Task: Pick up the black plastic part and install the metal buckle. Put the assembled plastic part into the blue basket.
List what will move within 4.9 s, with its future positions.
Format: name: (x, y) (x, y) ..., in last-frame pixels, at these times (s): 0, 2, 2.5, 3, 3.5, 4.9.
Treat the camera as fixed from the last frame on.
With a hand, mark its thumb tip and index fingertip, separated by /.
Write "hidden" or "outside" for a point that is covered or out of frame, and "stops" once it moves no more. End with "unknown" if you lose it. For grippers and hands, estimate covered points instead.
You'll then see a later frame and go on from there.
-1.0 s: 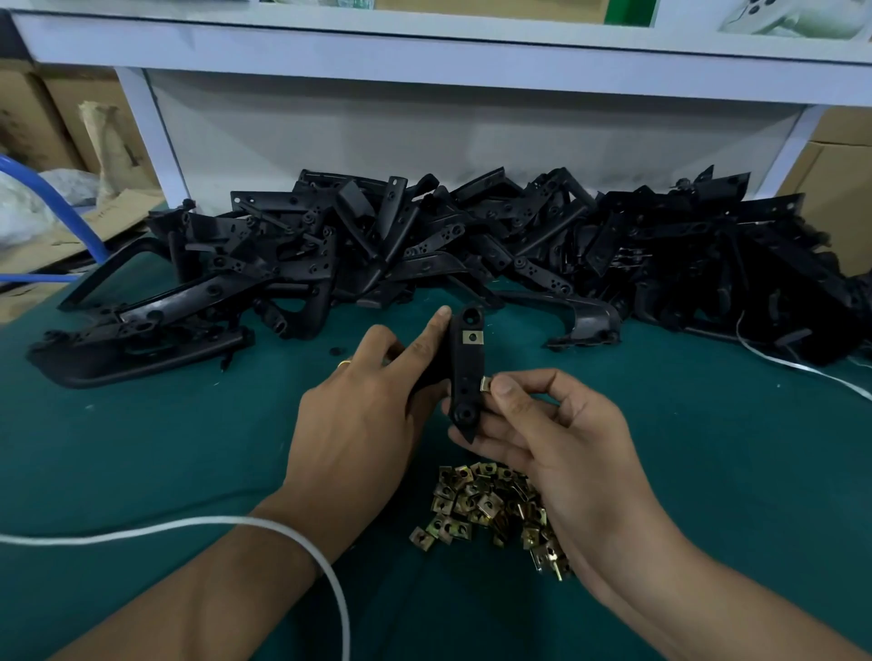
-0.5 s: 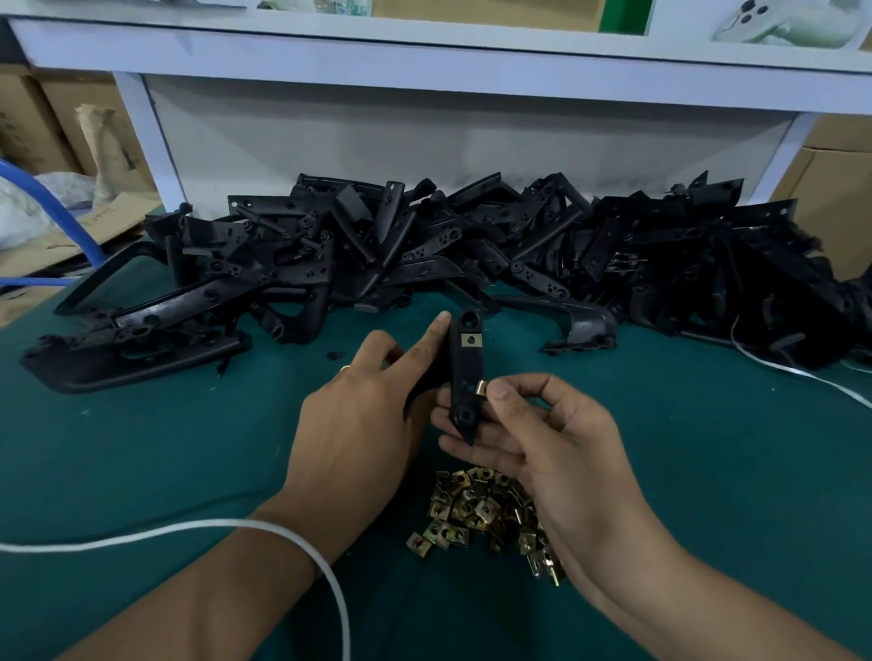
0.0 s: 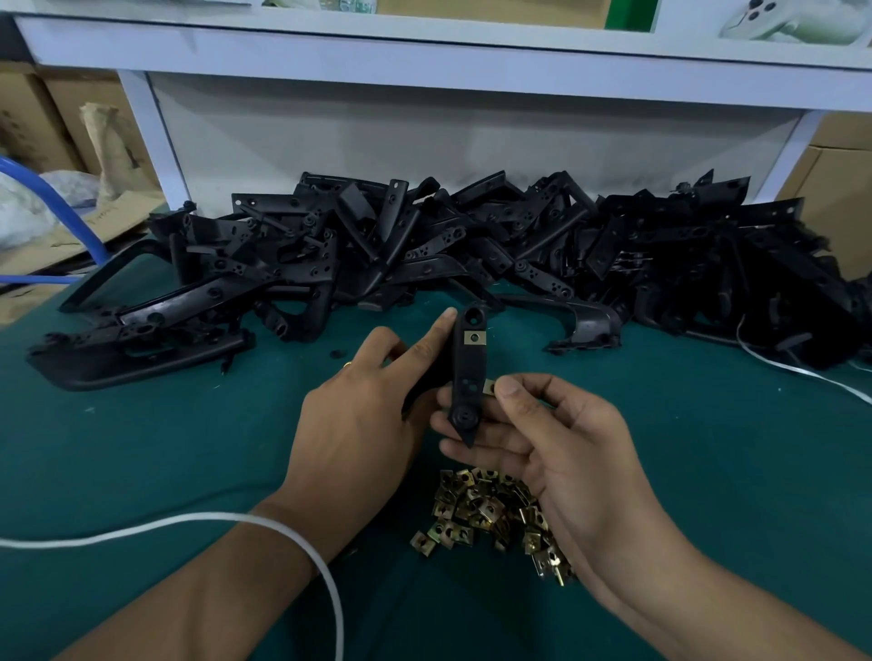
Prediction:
black plastic L-shaped part: (580, 320) (580, 320) (580, 320) (580, 320) (561, 322) (403, 377)

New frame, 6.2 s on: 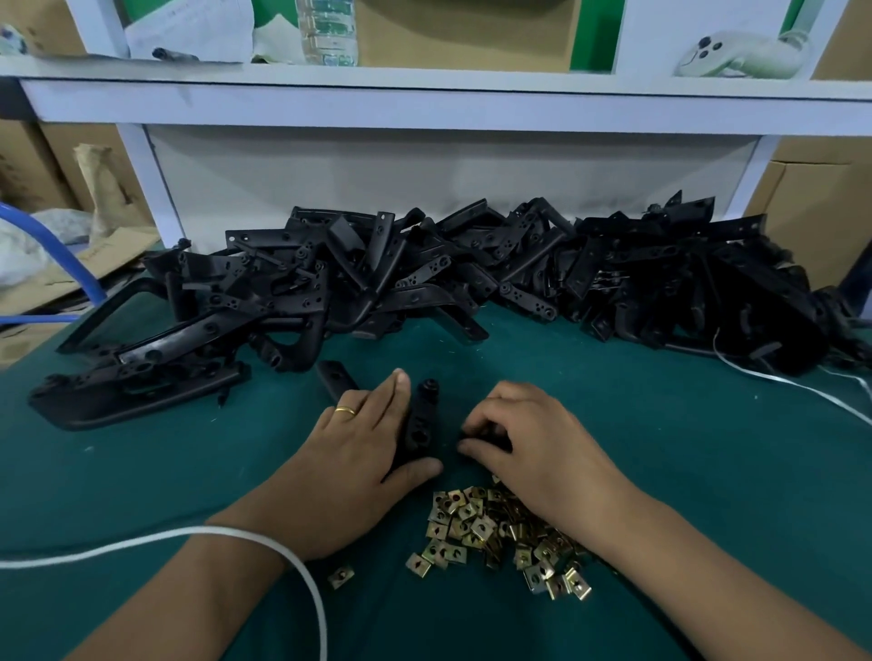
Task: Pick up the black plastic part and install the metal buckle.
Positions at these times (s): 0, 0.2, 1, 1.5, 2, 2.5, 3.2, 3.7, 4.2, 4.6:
black plastic L-shaped part: (416, 416) (419, 412) (410, 396) (420, 400) (414, 401) (424, 408) stops
brass metal buckle clip: hidden hidden (483, 386) (469, 389) (469, 386) (457, 395) (458, 392) (462, 394) (461, 393) (454, 390)
left hand: (435, 461)/(407, 364) (437, 441)/(414, 359) (440, 465)/(417, 344) (448, 475)/(431, 349) (441, 481)/(428, 346) (448, 490)/(440, 353) (455, 496)/(440, 356) (455, 497)/(442, 357) (457, 494)/(444, 354) (452, 489)/(439, 352)
right hand: (456, 436)/(461, 430) (469, 425)/(474, 418) (495, 395)/(486, 382) (473, 406)/(472, 383) (469, 406)/(468, 376) (466, 399)/(462, 378) (462, 407)/(466, 393) (464, 409)/(477, 392) (471, 401)/(479, 384) (471, 400)/(477, 387)

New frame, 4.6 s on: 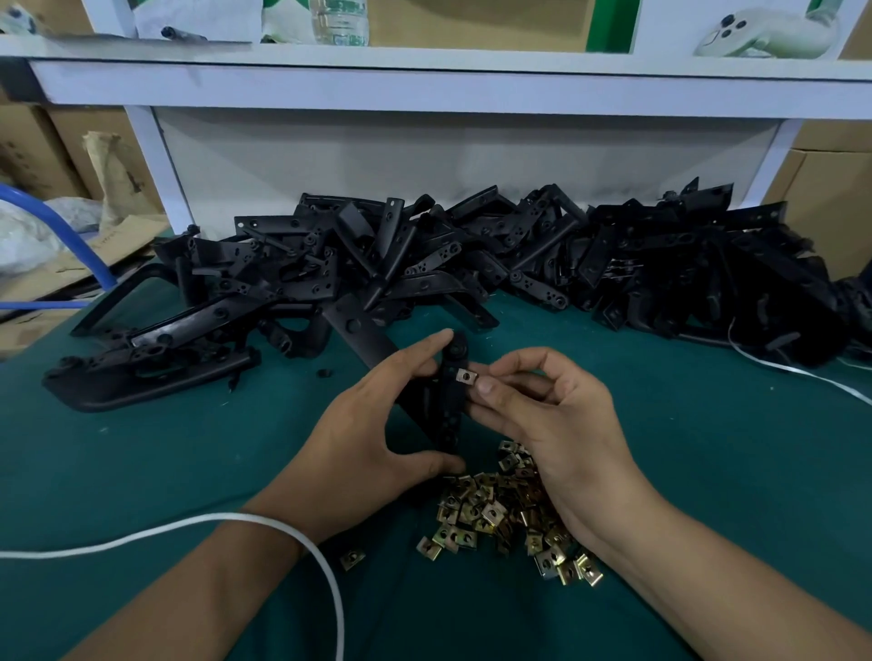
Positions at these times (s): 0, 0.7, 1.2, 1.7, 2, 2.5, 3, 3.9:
black plastic L-shaped part: (436, 393) (447, 404) (449, 410) (455, 422) (427, 375) (418, 378) (429, 379) (432, 374)
brass metal buckle clip: (466, 376) (473, 390) (477, 395) (483, 410) (449, 355) (438, 354) (447, 353) (452, 351)
brass metal buckle clip: hidden hidden hidden hidden hidden hidden (490, 380) (464, 399)
left hand: (463, 475)/(451, 337) (467, 489)/(463, 349) (467, 493)/(466, 350) (472, 514)/(482, 365) (465, 455)/(440, 317) (455, 437)/(422, 311) (462, 444)/(429, 314) (466, 441)/(428, 312)
right hand: (483, 386)/(489, 373) (485, 395)/(488, 358) (489, 413)/(475, 404) (491, 424)/(487, 421) (503, 369)/(494, 374) (492, 455)/(504, 441) (503, 391)/(485, 367) (476, 406)/(473, 392)

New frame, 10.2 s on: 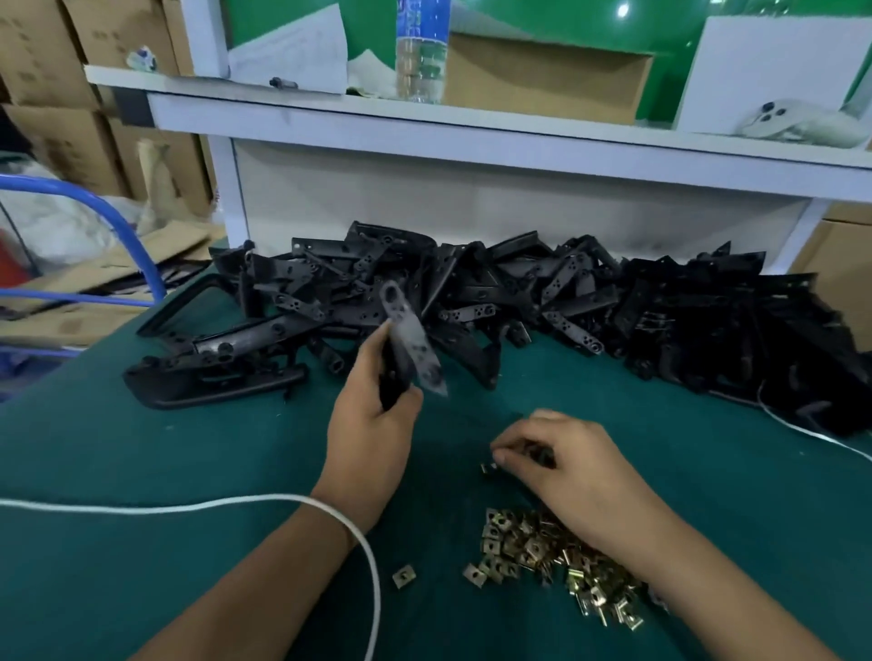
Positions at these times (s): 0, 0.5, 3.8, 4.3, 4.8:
black plastic L-shaped part: (406, 348) (463, 380) (478, 379) (477, 383) (477, 391)
brass metal buckle clip: (488, 467) hidden (495, 367) (495, 370) (500, 374)
left hand: (417, 381)/(395, 324) (459, 410)/(459, 328) (457, 417)/(466, 342) (456, 414)/(466, 339) (463, 418)/(472, 344)
right hand: (495, 452)/(489, 454) (499, 453)/(506, 446) unknown

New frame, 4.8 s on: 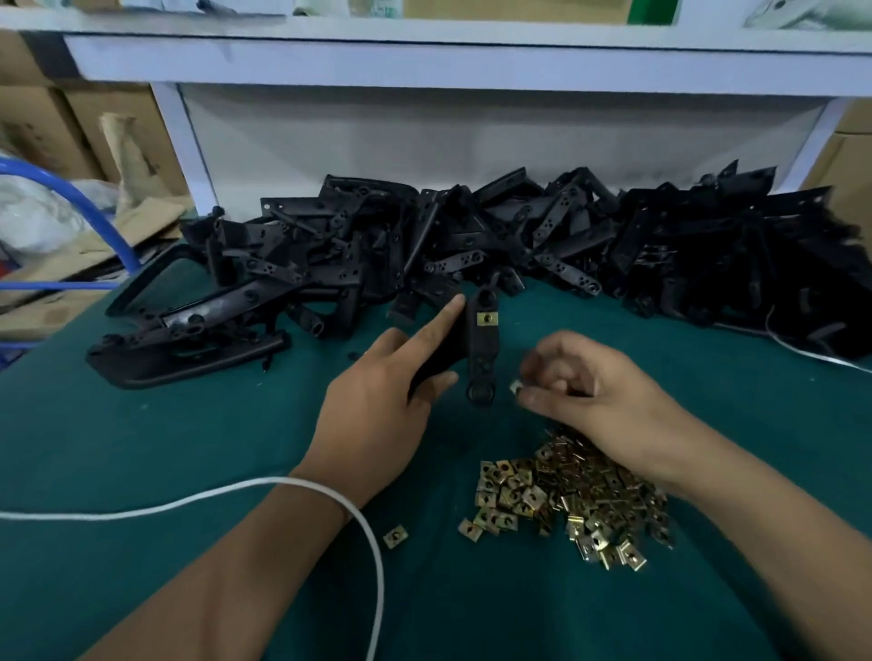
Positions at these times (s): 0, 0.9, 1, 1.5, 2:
black plastic L-shaped part: (470, 343) (472, 345) (473, 344) (476, 340) (498, 385)
brass metal buckle clip: (486, 319) (486, 321) (487, 320) (487, 316) (519, 355)
brass metal buckle clip: (518, 388) (511, 353) (506, 359) (498, 364) (502, 408)
left hand: (451, 370)/(453, 289) (453, 373)/(454, 291) (454, 373)/(456, 291) (445, 370)/(447, 288) (466, 410)/(504, 331)
right hand: (519, 395)/(518, 380) (527, 355)/(511, 346) (520, 362)/(506, 353) (511, 365)/(501, 361) (507, 418)/(494, 408)

